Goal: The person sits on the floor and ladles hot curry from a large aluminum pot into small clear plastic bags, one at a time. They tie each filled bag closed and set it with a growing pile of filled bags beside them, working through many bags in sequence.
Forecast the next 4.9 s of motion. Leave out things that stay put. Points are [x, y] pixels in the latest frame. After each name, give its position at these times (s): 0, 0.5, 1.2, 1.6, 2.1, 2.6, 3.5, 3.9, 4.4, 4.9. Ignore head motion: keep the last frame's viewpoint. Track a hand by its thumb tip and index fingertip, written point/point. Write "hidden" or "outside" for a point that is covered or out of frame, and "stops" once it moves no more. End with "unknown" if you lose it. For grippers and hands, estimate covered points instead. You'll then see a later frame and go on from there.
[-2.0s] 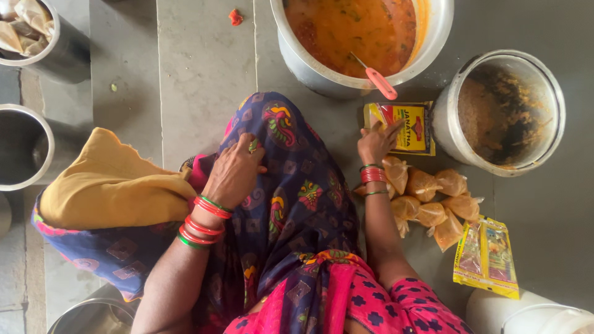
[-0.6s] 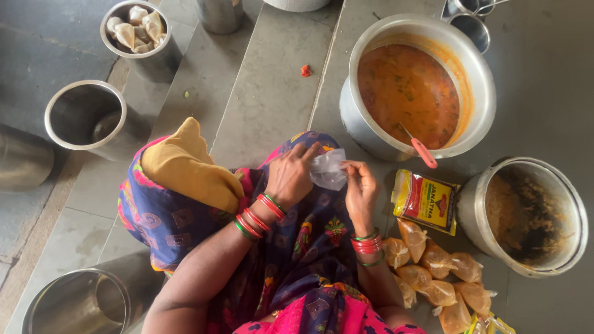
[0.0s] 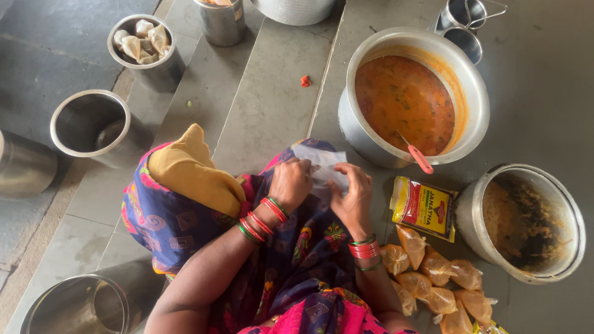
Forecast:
steel ladle with pink handle: [409, 147] [409, 147] [409, 147] [409, 147] [405, 145] [418, 139] [419, 154] [431, 155] [406, 158] [431, 162]
small clear plastic bag: [322, 167] [327, 164] [336, 158] [331, 161] [355, 171] [329, 127] [324, 119] [324, 117] stops
left hand: [307, 170]/[308, 168] [303, 163]/[306, 158] [316, 178]/[327, 165] [318, 181]/[339, 173] [320, 185]/[347, 175] [317, 124]/[320, 113] [308, 98]/[316, 104] [310, 96]/[315, 103] [328, 97]/[322, 96] [333, 129]/[329, 96]
right hand: [331, 180]/[337, 167] [346, 178]/[359, 170] [365, 178]/[384, 173] [362, 181]/[371, 173] [407, 147]/[420, 146] [430, 158]/[426, 149] [437, 182]/[438, 175] [444, 176]/[439, 168] [437, 197]/[427, 191] [466, 220]/[452, 209]

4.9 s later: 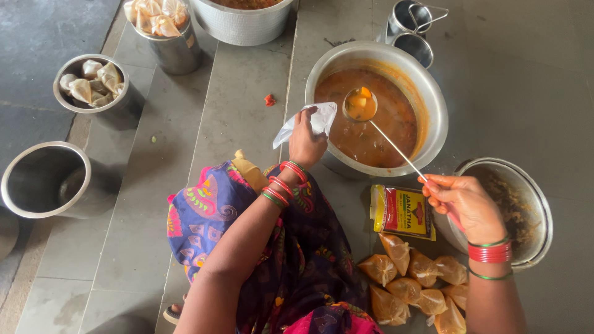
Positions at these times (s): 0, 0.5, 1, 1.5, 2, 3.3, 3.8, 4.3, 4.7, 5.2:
steel ladle with pink handle: [397, 149] [379, 148] [374, 146] [378, 142] [383, 149] [399, 135] stops
small clear plastic bag: [311, 122] [314, 120] [318, 114] [318, 111] [319, 114] [334, 125] [317, 124] [306, 117] [293, 122] [309, 192]
left hand: [321, 134]/[313, 108] [329, 134]/[309, 101] [328, 127]/[305, 97] [329, 125]/[304, 95] [328, 127]/[307, 97] [323, 132]/[326, 111] [292, 115]/[299, 113] [292, 112]/[292, 110] [279, 114]/[283, 111] [285, 154]/[294, 151]
right hand: [431, 187]/[420, 181] [409, 188]/[404, 174] [403, 195]/[401, 175] [398, 197]/[399, 179] [398, 173]/[400, 171] [341, 100]/[340, 103] [334, 102]/[332, 101] [319, 95]/[318, 96] [307, 108]/[302, 104] [342, 149]/[326, 148]

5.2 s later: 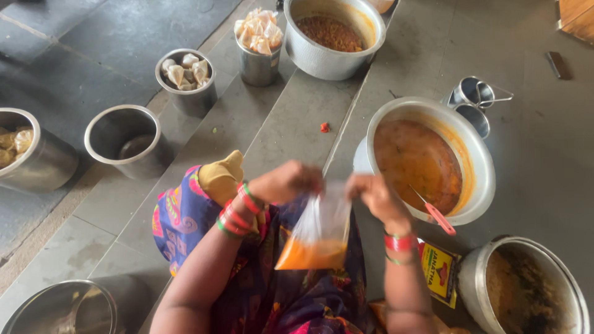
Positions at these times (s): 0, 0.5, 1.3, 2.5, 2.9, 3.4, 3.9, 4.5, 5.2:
small clear plastic bag: [318, 232] [312, 139] [317, 207] [334, 176] [330, 184] [317, 182] [314, 220] [325, 219] [331, 215]
left hand: [307, 188]/[316, 188] [303, 167]/[305, 168] [306, 196]/[308, 197] [315, 174]/[314, 181] [315, 184]/[316, 185] [309, 176]/[310, 183] [320, 202]/[320, 204] [325, 205]/[326, 202] [323, 215]/[326, 207]
right hand: [362, 200]/[347, 194] [338, 176]/[331, 175] [331, 195]/[327, 198] [329, 183]/[332, 176] [338, 185]/[338, 172] [329, 195]/[318, 191] [331, 199]/[322, 196] [335, 192]/[333, 194] [335, 198]/[333, 195]

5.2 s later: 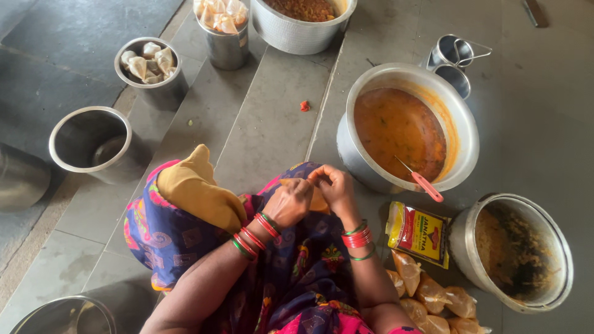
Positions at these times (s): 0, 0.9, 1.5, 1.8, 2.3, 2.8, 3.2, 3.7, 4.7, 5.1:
small clear plastic bag: [314, 197] [305, 180] [310, 189] [308, 188] [321, 206] [321, 200] [312, 196] [310, 209] [428, 301] [430, 312]
left hand: [305, 199]/[308, 189] [305, 186]/[305, 186] [307, 183]/[308, 189] [312, 193]/[313, 192] [318, 204]/[316, 198] [317, 201]/[316, 194] [316, 202]/[316, 204] [307, 188]/[312, 186] [310, 200]/[319, 186] [303, 199]/[309, 186]
right hand: [317, 178]/[314, 175] [312, 190]/[313, 185] [334, 181]/[333, 182] [326, 195]/[320, 190] [332, 186]/[327, 188] [328, 188]/[325, 179] [320, 200]/[322, 192] [330, 199]/[327, 197] [415, 271]/[424, 267] [376, 227]/[393, 218]

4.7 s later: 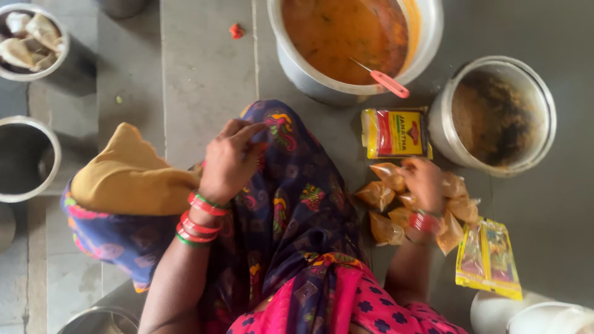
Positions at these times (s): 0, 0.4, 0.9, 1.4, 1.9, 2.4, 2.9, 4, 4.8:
small clear plastic bag: hidden hidden hidden hidden [335, 122] [283, 122] [281, 120] [254, 101] [283, 116]
left hand: [260, 145]/[263, 127] [252, 147]/[253, 130] [255, 145]/[254, 132] [258, 145]/[254, 139] [262, 144]/[258, 136] [278, 139]/[266, 116] [260, 124]/[259, 108] [239, 116]/[233, 96] [252, 114]/[251, 100]
right hand: [397, 170]/[405, 163] [350, 141]/[364, 125] [357, 129]/[362, 125] [365, 125]/[378, 109] [324, 125]/[330, 124] [290, 125]/[291, 119] [293, 112]/[286, 111] [297, 110]/[294, 96] [331, 110]/[326, 96]

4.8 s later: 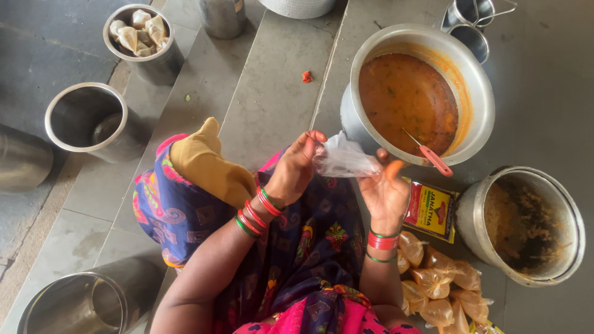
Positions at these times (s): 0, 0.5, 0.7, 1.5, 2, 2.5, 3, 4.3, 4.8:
steel ladle with pink handle: [421, 147] [421, 147] [421, 147] [420, 124] [435, 145] [427, 125] [419, 143] [426, 129] [429, 122]
small clear plastic bag: [345, 158] [343, 167] [344, 166] [336, 101] [340, 96] [343, 96] [344, 91] [365, 94] [363, 89]
left hand: [322, 148]/[324, 136] [315, 167]/[331, 164] [313, 161]/[336, 148] [308, 83]/[312, 87] [316, 79]/[320, 86] [321, 78]/[323, 87] [330, 78]/[322, 80] [367, 108]/[355, 77] [367, 103]/[351, 74]
right hand: [387, 167]/[385, 154] [364, 169]/[373, 161] [375, 175]/[381, 153] [432, 149]/[431, 144] [449, 170]/[450, 169] [439, 150]/[440, 141] [433, 160]/[429, 159] [455, 180]/[451, 165] [450, 180]/[454, 161]

